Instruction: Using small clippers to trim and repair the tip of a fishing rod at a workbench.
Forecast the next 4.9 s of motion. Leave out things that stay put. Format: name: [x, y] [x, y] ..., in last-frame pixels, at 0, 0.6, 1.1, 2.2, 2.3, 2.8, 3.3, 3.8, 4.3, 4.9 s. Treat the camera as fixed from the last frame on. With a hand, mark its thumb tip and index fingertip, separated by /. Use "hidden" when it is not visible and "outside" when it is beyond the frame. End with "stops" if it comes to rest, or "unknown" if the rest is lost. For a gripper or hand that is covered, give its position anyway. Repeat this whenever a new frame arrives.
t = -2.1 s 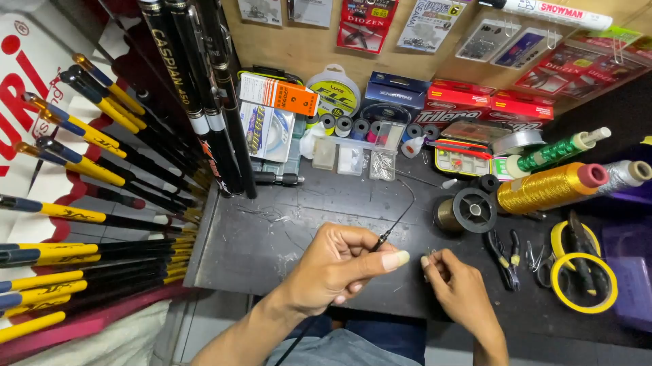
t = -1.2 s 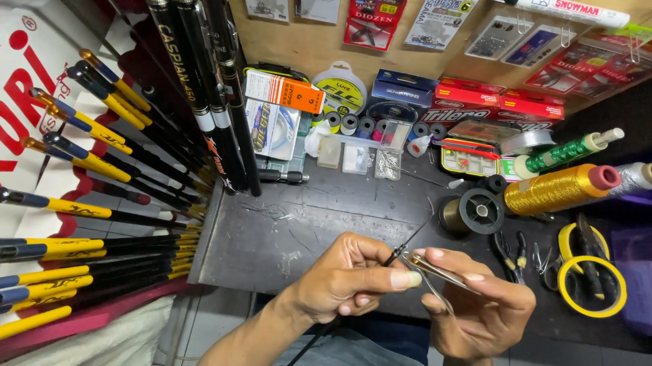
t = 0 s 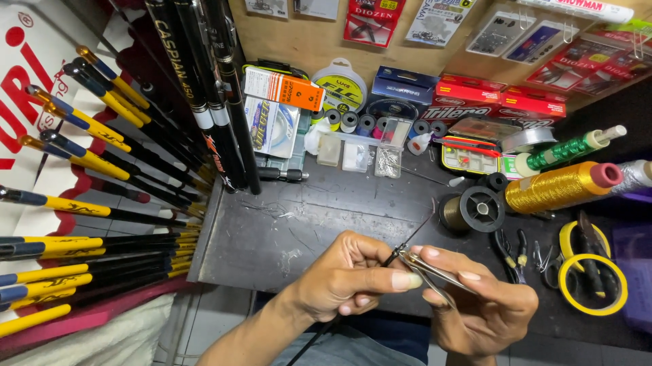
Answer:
thin black fishing rod: [351, 300] [354, 300] [342, 288] [346, 273] [346, 272] [343, 277] [341, 278] [336, 251] [340, 239] [340, 232]
metal nail clippers: [435, 274] [435, 275] hidden [425, 253] [431, 252] hidden hidden hidden [441, 208] [426, 229]
left hand: [407, 281]/[404, 288] [412, 282]/[409, 288] [408, 249]/[399, 265] [383, 250]/[369, 222] [384, 251]/[372, 224] [368, 241]/[369, 234] [364, 241]/[368, 240] [353, 223]/[357, 225] [354, 217]/[363, 220] [352, 215]/[362, 216]
right hand: [433, 295]/[472, 282] [433, 295]/[473, 282] [452, 247]/[435, 237] [404, 246]/[417, 236] [411, 245]/[424, 236] [611, 245]/[596, 258] [395, 243]/[389, 242] [400, 214]/[400, 214] [444, 224]/[477, 175] [415, 257]/[463, 230]

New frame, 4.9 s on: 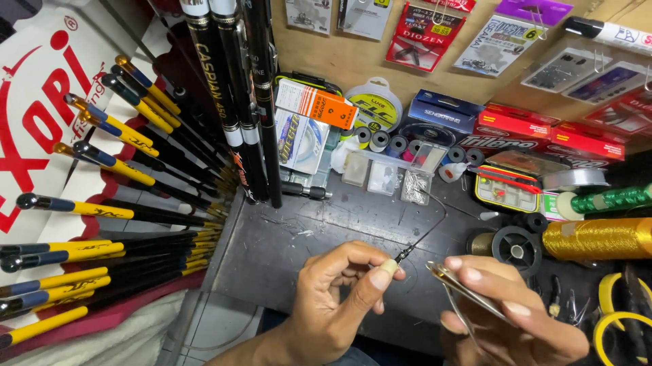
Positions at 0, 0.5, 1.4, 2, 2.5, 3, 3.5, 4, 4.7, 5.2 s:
thin black fishing rod: [369, 288] [369, 292] [369, 293] [370, 295] [357, 288] [362, 297] [346, 321] [341, 288] [334, 265] [334, 264]
metal nail clippers: [466, 296] [431, 297] [426, 293] [430, 294] [489, 283] [433, 273] [437, 276] [433, 283] [433, 283] hidden
left hand: [385, 272]/[395, 271] [391, 278]/[396, 279] [390, 278]/[399, 279] [394, 280]/[400, 281] [412, 285]/[414, 275] [385, 262]/[389, 251] [395, 283]/[409, 263] [382, 256]/[390, 237] [370, 240]/[372, 227] [372, 240]/[374, 227]
right hand: [448, 323]/[513, 311] [415, 325]/[476, 321] [414, 318]/[466, 316] [420, 318]/[473, 320] [474, 290]/[500, 261] [425, 268]/[436, 277] [433, 260]/[440, 262] [407, 217]/[416, 222] [400, 202]/[400, 202] [392, 202]/[391, 201]

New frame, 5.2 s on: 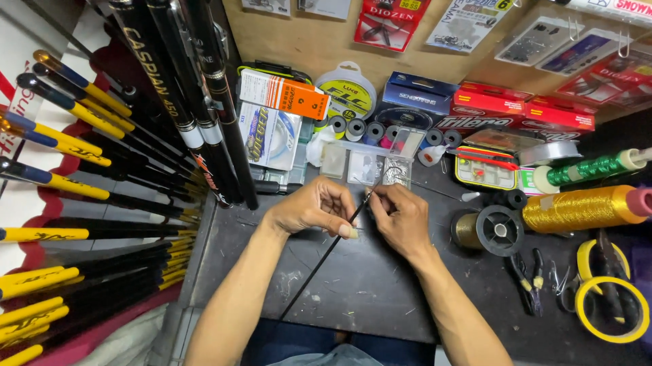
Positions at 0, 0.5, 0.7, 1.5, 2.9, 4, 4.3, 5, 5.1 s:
thin black fishing rod: [318, 264] [317, 266] [323, 266] [329, 270] [326, 273] stops
left hand: [355, 237]/[356, 222] [355, 237]/[355, 223] [358, 241]/[359, 226] [362, 243]/[361, 232] stops
right hand: [372, 194]/[371, 192] [370, 193]/[369, 190] [378, 193]/[378, 191] [399, 234]/[403, 231] [412, 223]/[414, 218] [383, 205]/[392, 213] stops

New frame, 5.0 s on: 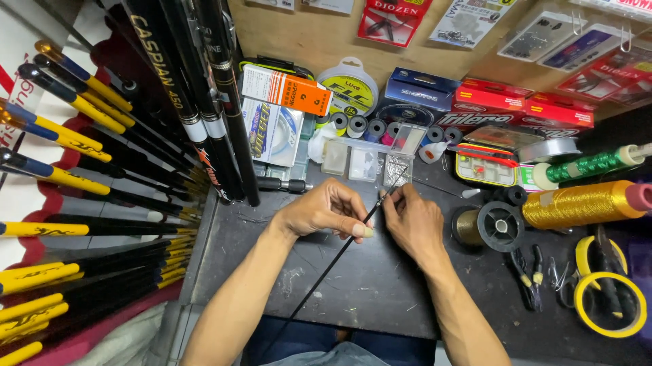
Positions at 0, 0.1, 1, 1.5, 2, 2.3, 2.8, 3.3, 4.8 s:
thin black fishing rod: [328, 270] [328, 271] [330, 270] [331, 273] [332, 271] [333, 271] [333, 275] [331, 283] [392, 260]
left hand: [366, 237]/[368, 228] [366, 238]/[368, 228] [370, 241]/[369, 227] [371, 240]/[371, 229] [371, 239]/[371, 228] [371, 240]/[371, 228] [370, 244]/[368, 229] [353, 184]/[358, 201] outside
right hand: [386, 199]/[393, 205] [385, 199]/[394, 205] [402, 196]/[383, 188] [395, 195]/[381, 197] [397, 199]/[381, 198] [401, 200]/[382, 191] [374, 227]/[366, 217] [380, 219]/[374, 216] [511, 153]/[499, 148]

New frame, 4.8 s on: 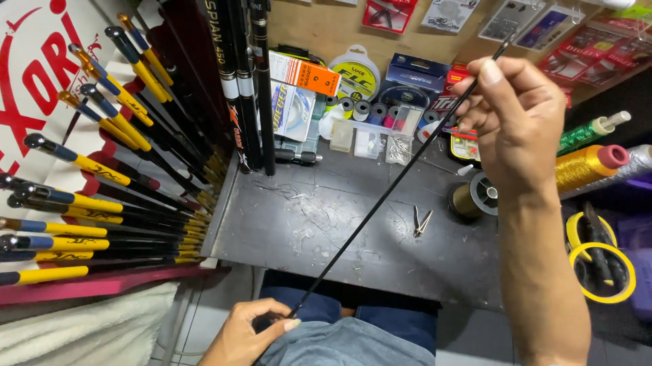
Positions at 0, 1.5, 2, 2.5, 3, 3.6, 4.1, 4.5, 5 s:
thin black fishing rod: [392, 187] [346, 250] [280, 236] [265, 238] [269, 233] [282, 243] [299, 242] [279, 232] [226, 234]
left hand: [297, 321]/[295, 319] [361, 248]/[360, 235] [296, 233]/[293, 222] [279, 233]/[276, 223] [284, 228]/[285, 221] [316, 226]/[320, 216] [348, 239]/[348, 199] [322, 205]/[330, 212] [260, 193]/[272, 203]
right hand: [481, 70]/[473, 71] [377, 219]/[361, 219] [369, 188]/[366, 185] [324, 171]/[327, 169] [343, 176]/[347, 180] [391, 184]/[389, 192] [357, 210]/[359, 215] [402, 189]/[397, 189] [389, 194]/[387, 205]

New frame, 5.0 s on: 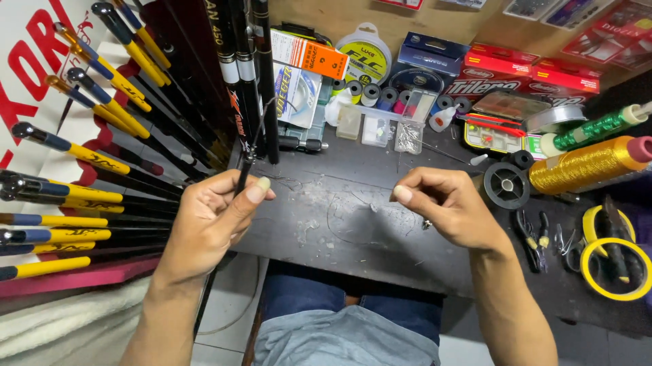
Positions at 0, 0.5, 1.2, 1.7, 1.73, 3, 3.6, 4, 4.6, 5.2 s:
thin black fishing rod: [226, 232] [168, 242] [266, 225] [312, 224] [315, 225] [355, 201] [384, 168] [411, 161] [427, 146] [430, 137]
left hand: [262, 189]/[274, 199] [197, 189]/[213, 197] [312, 198]/[308, 213] [364, 196]/[358, 213] [368, 198]/[363, 214] [400, 173]/[395, 174] [426, 141]/[424, 145] [454, 132]/[448, 122] [462, 123]/[454, 81] [465, 108]/[465, 86]
right hand: [398, 190]/[396, 201] [491, 197]/[486, 206] [592, 280]/[583, 287] [579, 317]/[583, 328] [574, 316]/[581, 324] [451, 179]/[448, 189] [486, 124]/[477, 136] [489, 120]/[484, 123] [485, 106]/[486, 109] [483, 105]/[485, 109]

